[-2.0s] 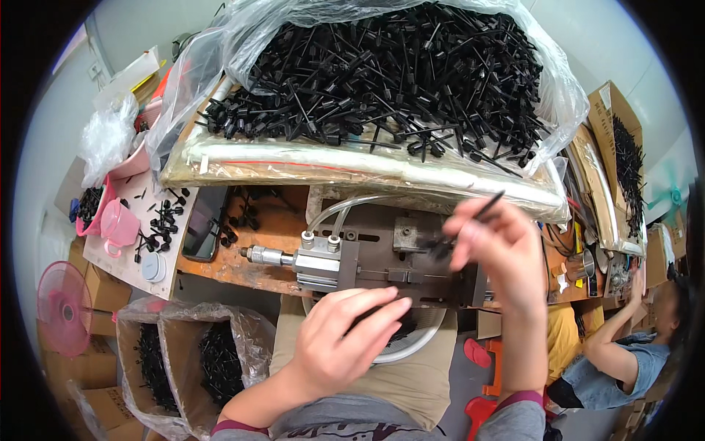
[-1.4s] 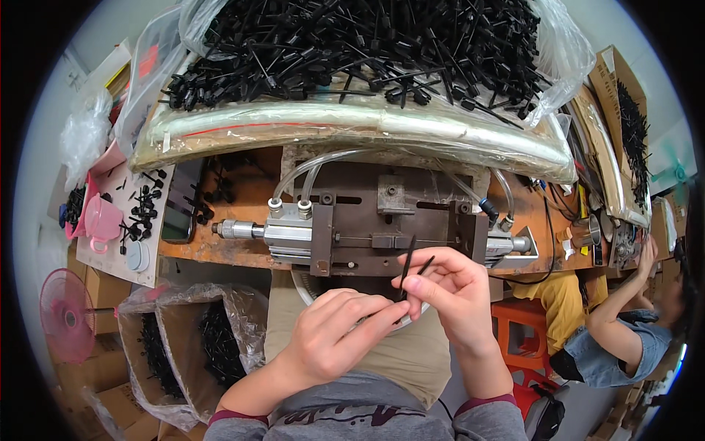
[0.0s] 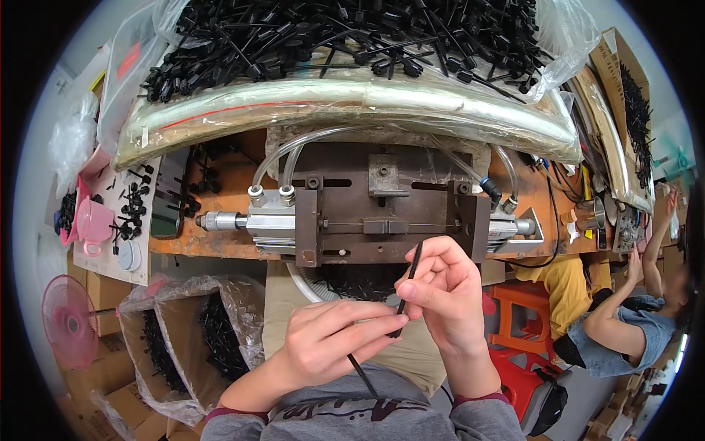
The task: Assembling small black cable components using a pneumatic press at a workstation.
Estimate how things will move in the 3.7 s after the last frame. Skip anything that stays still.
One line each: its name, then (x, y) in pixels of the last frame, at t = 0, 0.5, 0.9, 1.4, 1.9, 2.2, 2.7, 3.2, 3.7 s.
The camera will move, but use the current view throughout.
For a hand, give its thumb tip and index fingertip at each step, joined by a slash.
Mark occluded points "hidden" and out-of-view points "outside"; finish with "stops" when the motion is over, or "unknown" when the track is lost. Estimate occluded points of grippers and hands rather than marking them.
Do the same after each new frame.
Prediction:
black plastic wand with cap: (407, 290) (387, 221) (388, 217) (388, 221) hidden hidden hidden hidden hidden
black plastic wand with cap: (359, 372) (390, 320) (398, 314) (408, 308) (410, 306) (408, 321) (403, 318) (395, 324) (395, 324)
left hand: (390, 335)/(399, 317) (379, 284)/(381, 266) (381, 281)/(383, 263) (387, 294)/(393, 263) (384, 340)/(391, 323) (383, 347)/(395, 336) (384, 347)/(395, 339) (382, 343)/(393, 344) (381, 342)/(392, 346)
right hand: (403, 288)/(411, 252) (439, 276)/(450, 250) (441, 281)/(443, 269) (398, 321)/(404, 298) (444, 276)/(420, 275) (439, 280)/(413, 280) (434, 282)/(406, 280) (425, 293)/(398, 292) (415, 293)/(394, 294)

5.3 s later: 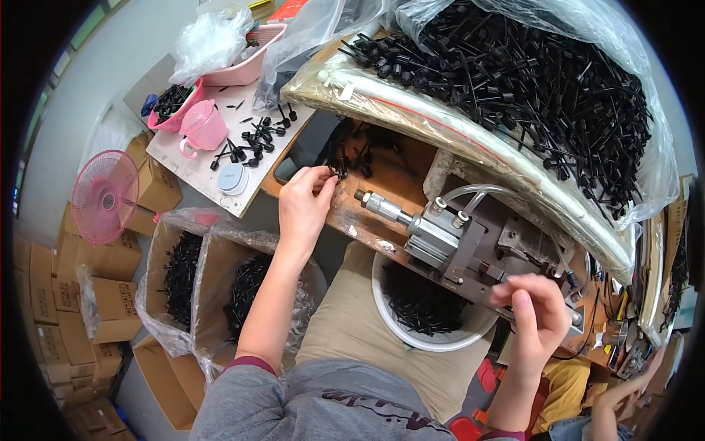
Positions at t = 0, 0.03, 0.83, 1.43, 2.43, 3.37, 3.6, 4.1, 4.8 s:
black plastic wand with cap: hidden hidden hidden hidden (496, 321) (501, 268) (501, 268) (500, 278) hidden
black plastic wand with cap: hidden hidden hidden (585, 157) (506, 333) (546, 326) (544, 328) (519, 333) (493, 274)
black plastic wand with cap: hidden hidden hidden hidden (534, 321) (570, 329) (568, 331) (550, 335) (565, 312)
left hand: (334, 179)/(329, 171) (334, 178)/(329, 170) (437, 292)/(458, 272) (450, 325)/(470, 302) (473, 331)/(497, 297) (474, 315)/(482, 301) (473, 316)/(482, 302) (490, 340)/(509, 316) (469, 318)/(483, 305)
right hand: (516, 289)/(510, 275) (518, 294)/(513, 281) (555, 160)/(555, 124) (573, 167)/(584, 164) (513, 338)/(514, 324) (546, 332)/(554, 321) (542, 333)/(551, 322) (520, 340)/(528, 329) (570, 344)/(565, 309)

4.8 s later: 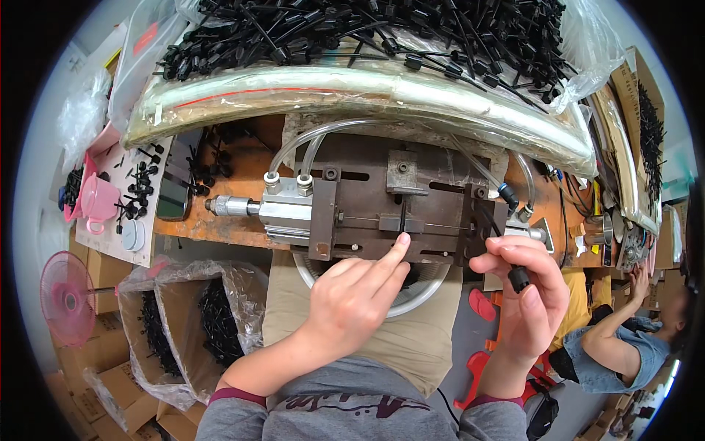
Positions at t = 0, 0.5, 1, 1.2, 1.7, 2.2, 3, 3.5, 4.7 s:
black plastic wand with cap: (402, 224) (404, 219) (392, 248) (379, 265) (365, 269) (375, 294) hidden hidden hidden
black plastic wand with cap: (504, 251) (435, 284) (412, 237) (406, 220) (405, 219) (403, 224) hidden hidden hidden
small black wand tip: hidden hidden hidden hidden hidden hidden (550, 224) (491, 274) (424, 271)
left hand: (393, 283)/(400, 265) (388, 281)/(397, 261) (379, 304)/(381, 285) (366, 312)/(375, 296) (370, 322)/(367, 297) (362, 342)/(365, 325) (276, 260)/(266, 236) (121, 157)/(102, 146) (363, 328)/(381, 289)
right hand: (524, 298)/(505, 246) (431, 305)/(431, 285) (414, 289)/(416, 271) (403, 282)/(402, 263) (404, 280)/(403, 262) (395, 281)/(398, 258) (559, 231)/(526, 227) (487, 278)/(491, 260) (434, 257)/(415, 262)

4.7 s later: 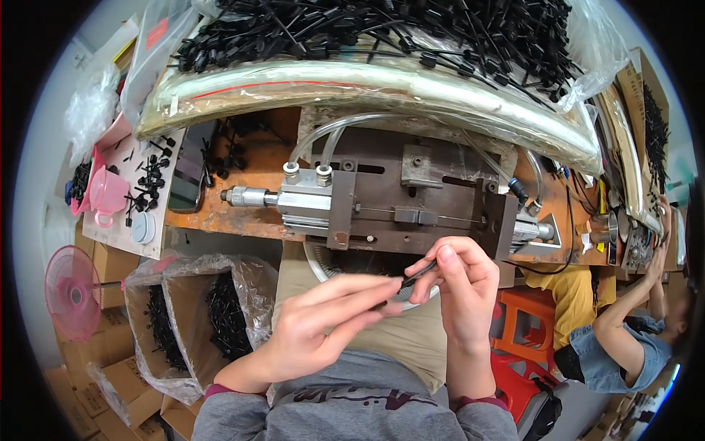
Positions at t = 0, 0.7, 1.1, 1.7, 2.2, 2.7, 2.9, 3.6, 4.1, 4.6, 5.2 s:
black plastic wand with cap: (403, 286) (412, 299) (410, 302) (409, 307) (419, 281) (416, 210) (415, 210) (422, 307) (329, 294) (197, 218) (219, 167)
left hand: (377, 317)/(396, 278) (385, 344)/(397, 324) (383, 343)/(395, 324) (382, 347)/(394, 327) (392, 326)/(403, 306) (406, 272)/(410, 253) (404, 273)/(408, 255) (396, 346)/(406, 327) (335, 331)/(322, 312) (209, 241)/(193, 228) (230, 178)/(220, 169)
right hand: (446, 248)/(427, 253) (447, 247)/(427, 261) (437, 262)/(420, 270) (432, 270)/(417, 273) (417, 280)/(409, 274) (423, 294)/(418, 287) (417, 297)/(413, 291) (452, 274)/(433, 265) (320, 48)/(322, 10) (292, 84)/(288, 73) (414, 279)/(406, 266)

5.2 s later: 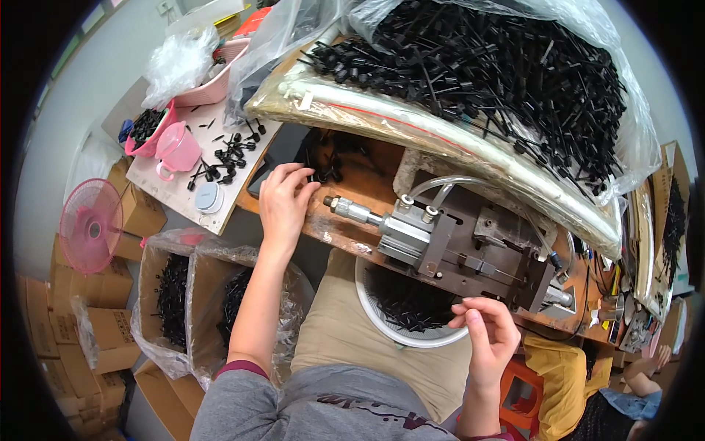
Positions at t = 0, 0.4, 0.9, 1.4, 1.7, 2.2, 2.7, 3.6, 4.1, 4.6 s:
black plastic wand with cap: hidden hidden hidden (437, 335) (409, 300) (360, 239) (288, 182) hidden hidden hidden
black plastic wand with cap: hidden hidden hidden hidden hidden hidden hidden hidden (482, 300) (476, 262)
black plastic wand with cap: hidden hidden hidden hidden hidden hidden hidden hidden (521, 255) (548, 301)
left hand: (315, 185)/(308, 173) (294, 204)/(285, 180) (379, 337)/(397, 326) (394, 346)/(414, 333) (400, 345)/(420, 334) (364, 258)/(353, 236) (308, 180)/(300, 164) (359, 263)/(373, 253) (471, 320)/(479, 286) (455, 312)/(468, 298)
right hand: (468, 313)/(464, 301) (419, 331)/(421, 327) (392, 340)/(393, 338) (444, 341)/(449, 333) (554, 187)/(559, 167) (527, 150)/(530, 130) (532, 152)/(534, 137) (553, 147)/(557, 136) (489, 299)/(494, 274) (519, 320)/(541, 314)

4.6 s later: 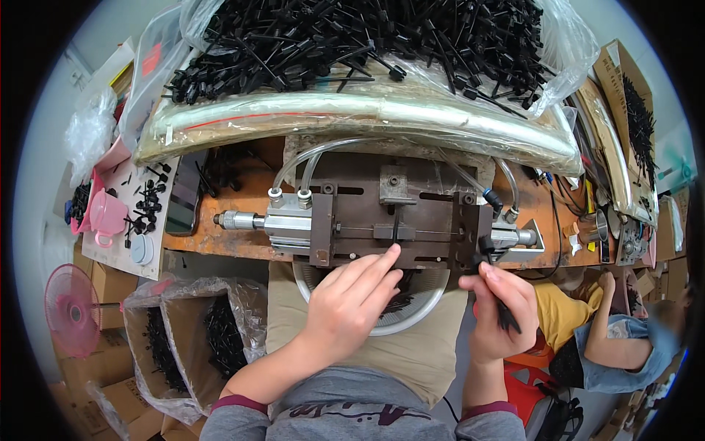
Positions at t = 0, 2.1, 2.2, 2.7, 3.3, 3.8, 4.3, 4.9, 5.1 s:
black plastic wand with cap: (488, 256) (395, 225) (394, 225) (395, 244) hidden hidden hidden hidden hidden
black plastic wand with cap: (506, 314) (454, 302) (451, 302) (440, 303) (438, 318) (427, 320) (421, 325) (395, 233) (395, 224)
black plastic wand with cap: hidden (401, 307) (400, 307) (390, 368) (375, 392) (373, 391) (369, 390) (395, 321) (407, 309)
left hand: (390, 291)/(396, 273) (389, 284)/(392, 267) (388, 284)/(391, 267) (407, 348)/(420, 324) (395, 359)/(414, 346) (390, 356)/(409, 342) (386, 357)/(403, 343) (382, 297)/(387, 280) (387, 286)/(390, 266)
right hand: (464, 283)/(486, 273) (449, 302)/(459, 270) (446, 301)/(457, 269) (436, 297)/(444, 271) (474, 268)/(454, 272) (461, 273)/(439, 280) (452, 285)/(433, 288) (441, 289)/(436, 271) (438, 295)/(433, 284)

